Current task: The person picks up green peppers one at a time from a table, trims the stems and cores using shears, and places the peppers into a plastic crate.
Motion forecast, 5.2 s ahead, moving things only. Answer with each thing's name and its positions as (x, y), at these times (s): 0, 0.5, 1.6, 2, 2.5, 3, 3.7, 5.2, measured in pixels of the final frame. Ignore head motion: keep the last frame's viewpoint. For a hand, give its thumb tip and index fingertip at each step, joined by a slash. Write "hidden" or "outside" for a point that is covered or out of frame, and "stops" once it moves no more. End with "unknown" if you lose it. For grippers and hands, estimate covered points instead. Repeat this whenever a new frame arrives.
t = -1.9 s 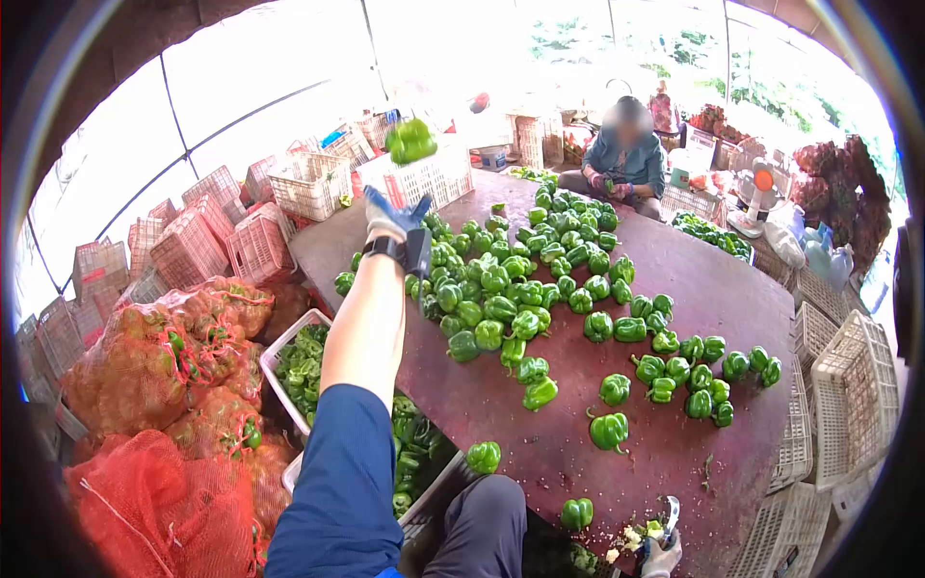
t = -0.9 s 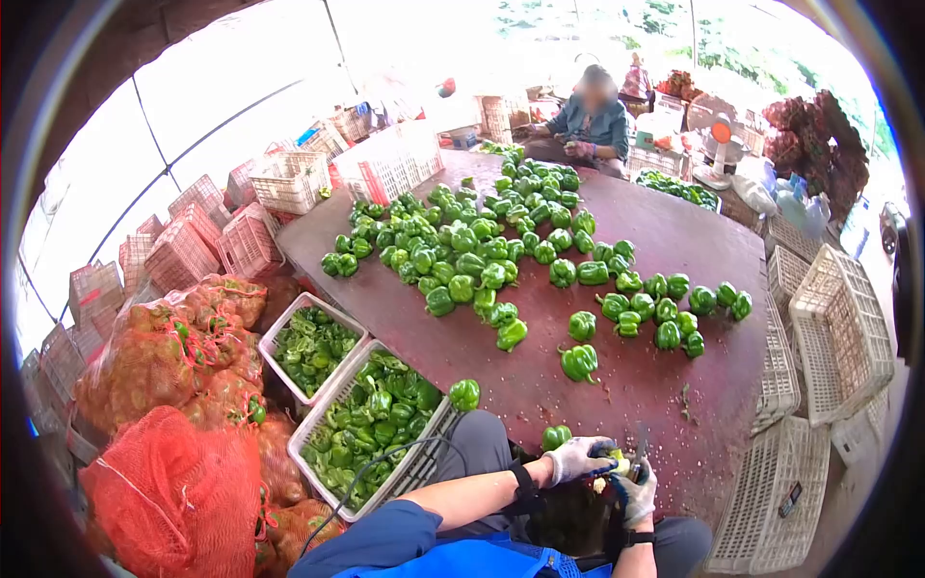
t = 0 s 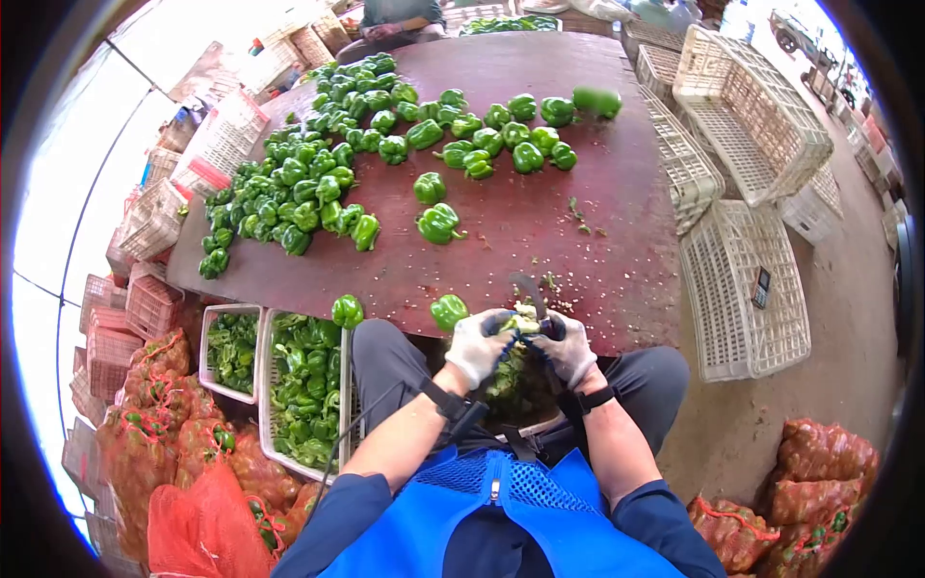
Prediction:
curved knife: (536, 301) (507, 316) (513, 314) (512, 311) (494, 307) (511, 301) (537, 293) hidden
pale pepper core piece: (520, 321) (398, 309) hidden hidden hidden hidden hidden hidden
green bell pepper: (347, 311) (347, 311) (338, 311) (339, 314) (400, 297) (489, 309) (506, 331) (516, 328)
left hand: (511, 334)/(512, 315) (394, 313)/(398, 301) (344, 313)/(322, 294) (347, 315)/(335, 301) (385, 288)/(403, 281) (486, 318)/(489, 305) (505, 340)/(509, 325) (514, 359)/(506, 314)
right hand: (527, 338)/(524, 317) (515, 352)/(519, 342) (519, 346)/(515, 333) (517, 343)/(516, 332) (497, 335)/(496, 315) (508, 338)/(506, 314) (522, 329)/(511, 319) (531, 319)/(517, 306)

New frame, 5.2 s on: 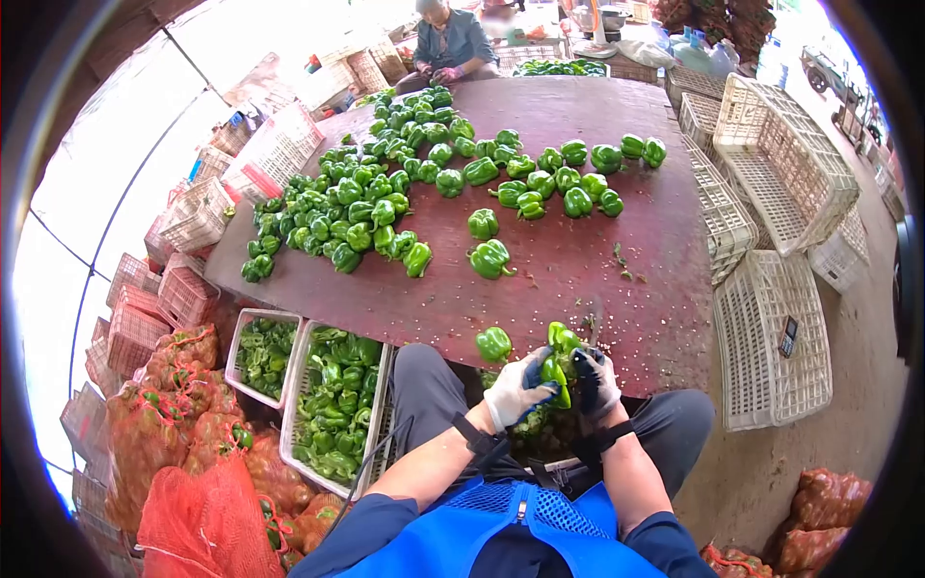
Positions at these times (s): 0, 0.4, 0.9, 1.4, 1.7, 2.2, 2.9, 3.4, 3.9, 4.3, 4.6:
curved knife: hidden (600, 323) (575, 334) (565, 343) (557, 341) (557, 339) (552, 347) (560, 348) (562, 346) (573, 350) (569, 358)
green bell pepper: (559, 363) (560, 358) (546, 370) (545, 367) (542, 367) (543, 367) (547, 370) (550, 369) (551, 368) (544, 367) (416, 346)
left hand: (555, 391)/(551, 349) (556, 410)/(557, 368) (545, 383)/(548, 365) (546, 381)/(554, 354) (545, 389)/(538, 354) (543, 385)/(538, 352) (544, 381)/(541, 359) (546, 380)/(542, 358) (547, 379)/(542, 358) (533, 372)/(529, 354) (414, 347)/(417, 324)
right hand: (575, 354)/(562, 342) (569, 349)/(567, 340) (565, 366)/(558, 358) (559, 375)/(552, 365) (551, 374)/(548, 371) (547, 375)/(550, 372) (553, 374)/(560, 365) (554, 376)/(565, 369) (556, 371)/(566, 365) (564, 377)/(574, 372) (565, 382)/(568, 369)

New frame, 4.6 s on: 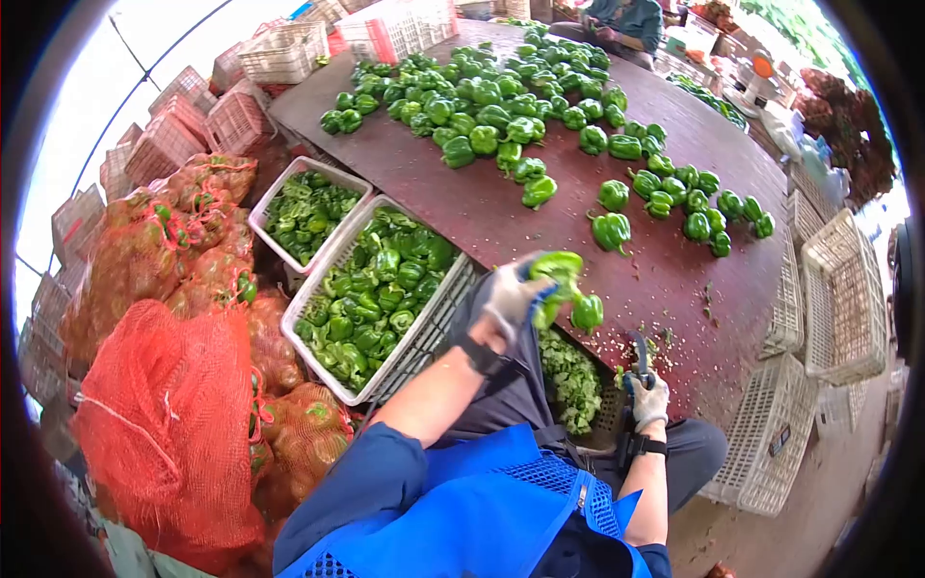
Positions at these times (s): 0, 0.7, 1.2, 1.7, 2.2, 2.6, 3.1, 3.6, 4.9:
curved knife: (642, 358) (602, 357) (632, 348) (638, 346) (644, 335) (639, 334) (613, 355) (610, 351) (653, 346)
green bell pepper: (587, 312) (587, 312) (587, 312) (587, 312) (588, 311) (603, 322) (603, 331) (599, 321) (613, 359)
left hand: (555, 282)/(561, 260) (428, 275)/(416, 249) (380, 249)/(352, 235) (380, 239)/(355, 232) (595, 315)/(581, 281) (607, 337)/(612, 302) (610, 347)/(612, 315) (605, 333)/(602, 305) (625, 363)/(633, 347)
right hand: (630, 378)/(635, 368) (596, 374)/(597, 364) (617, 357)/(618, 349) (619, 353)/(618, 347) (625, 347)/(628, 340) (630, 354)/(629, 353) (607, 362)/(611, 364) (603, 368)/(607, 370) (633, 375)/(629, 369)

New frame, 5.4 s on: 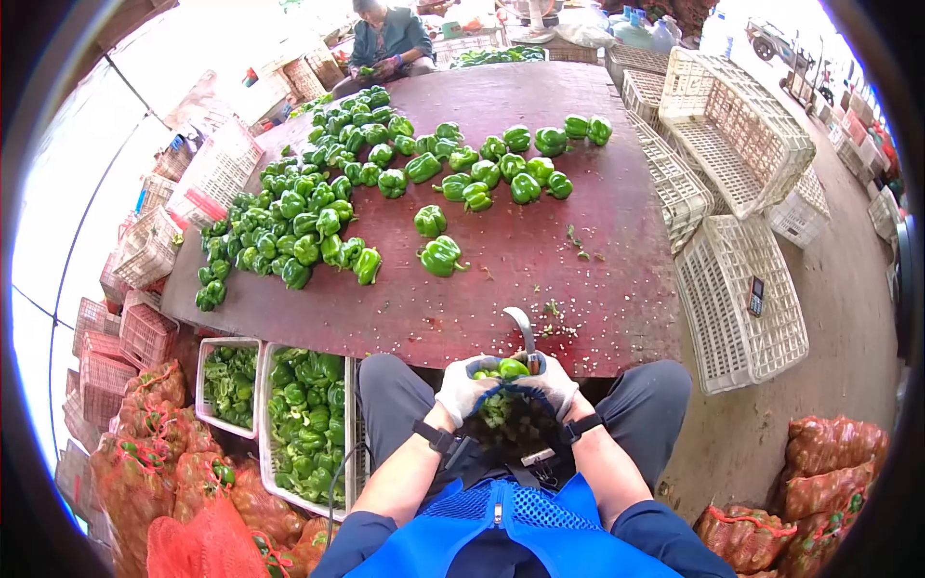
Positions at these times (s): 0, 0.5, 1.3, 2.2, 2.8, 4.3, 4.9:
curved knife: (525, 332) (521, 334) (529, 330) (518, 342) (531, 323) (550, 324) (552, 322)
green bell pepper: (503, 371) (500, 362) (446, 346) hidden hidden hidden hidden
green bell pepper: (441, 256) (441, 256) (441, 256) (441, 256) (459, 270) (517, 346) (521, 351)
left hand: (499, 385)/(500, 365) (494, 376)/(489, 357) (425, 358)/(418, 343) (351, 322)/(342, 303) (467, 282)/(443, 261) (513, 361)/(507, 334) (529, 385)/(508, 338)
right hand: (510, 381)/(509, 365) (507, 371)/(506, 363) (509, 373)/(510, 353) (514, 373)/(519, 358) (525, 348)/(529, 340) (524, 359)/(525, 344) (534, 347)/(532, 343)

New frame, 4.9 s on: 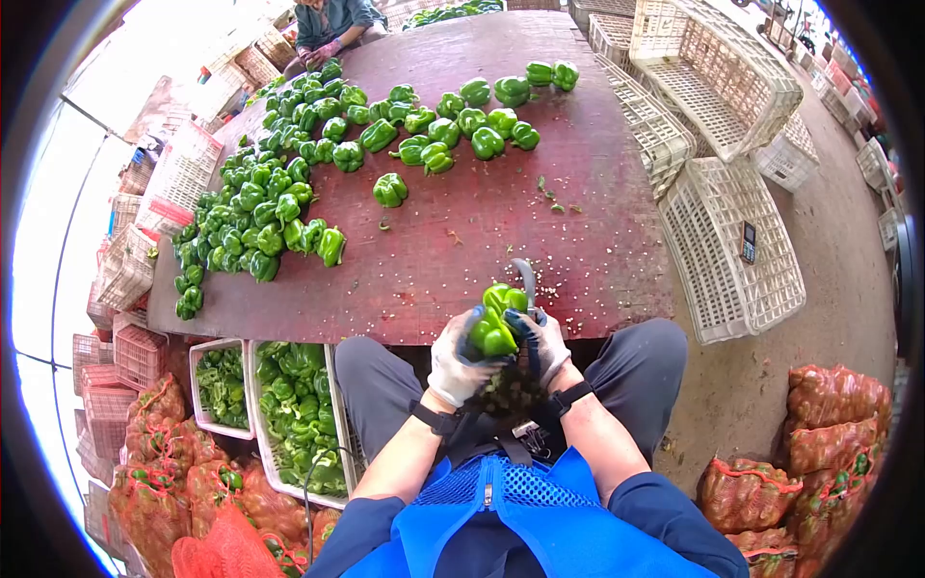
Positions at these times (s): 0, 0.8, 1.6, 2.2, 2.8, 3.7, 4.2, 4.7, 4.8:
curved knife: (528, 286) (510, 297) (512, 303) (499, 315) (489, 324) (506, 295) (505, 298) stops
green bell pepper: (496, 321) (481, 344) (475, 337) (457, 342) (471, 350) (463, 341) (451, 339) (269, 370) (278, 379)
left hand: (507, 359)/(478, 310) (467, 357)/(474, 315) (478, 355)/(467, 319) (448, 342)/(445, 318) (474, 361)/(470, 327) (455, 343)/(453, 318) (448, 336)/(458, 314) (266, 365)/(254, 358) (288, 380)/(270, 374)
right hand: (509, 315)/(508, 310) (501, 352)/(494, 318) (504, 342)/(505, 333) (489, 360)/(490, 343) (495, 363)/(491, 349) (489, 341)/(486, 330) (507, 344)/(503, 336) (492, 346)/(494, 338) (491, 347)/(491, 340)

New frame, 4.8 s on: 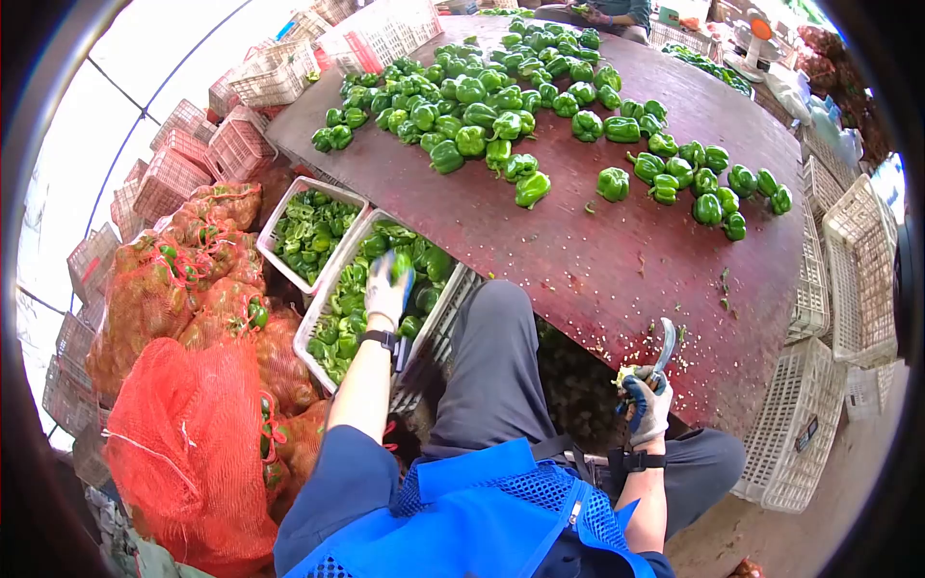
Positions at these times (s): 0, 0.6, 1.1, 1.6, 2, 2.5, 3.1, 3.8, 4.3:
curved knife: (666, 348) (620, 357) (628, 352) (654, 340) (652, 337) (634, 360) (662, 358) (688, 352) (670, 350)
green bell pepper: (532, 189) (532, 189) (537, 185) (613, 287) (627, 314) (626, 332) (630, 331) (644, 352) (637, 353)
left hand: (409, 273)/(394, 255) (429, 275)/(416, 263) (541, 200)/(526, 177) (609, 289)/(618, 251) (626, 324)/(627, 288) (625, 340)/(623, 306) (627, 332)/(623, 304) (640, 366)/(648, 346) (644, 365)/(644, 331)
right hand: (632, 379)/(635, 373) (608, 386)/(611, 379) (615, 377)/(617, 373) (639, 358)/(636, 358) (642, 357)/(638, 357) (627, 366)/(634, 358) (641, 373)/(641, 368) (663, 369)/(657, 364) (636, 380)/(657, 353)

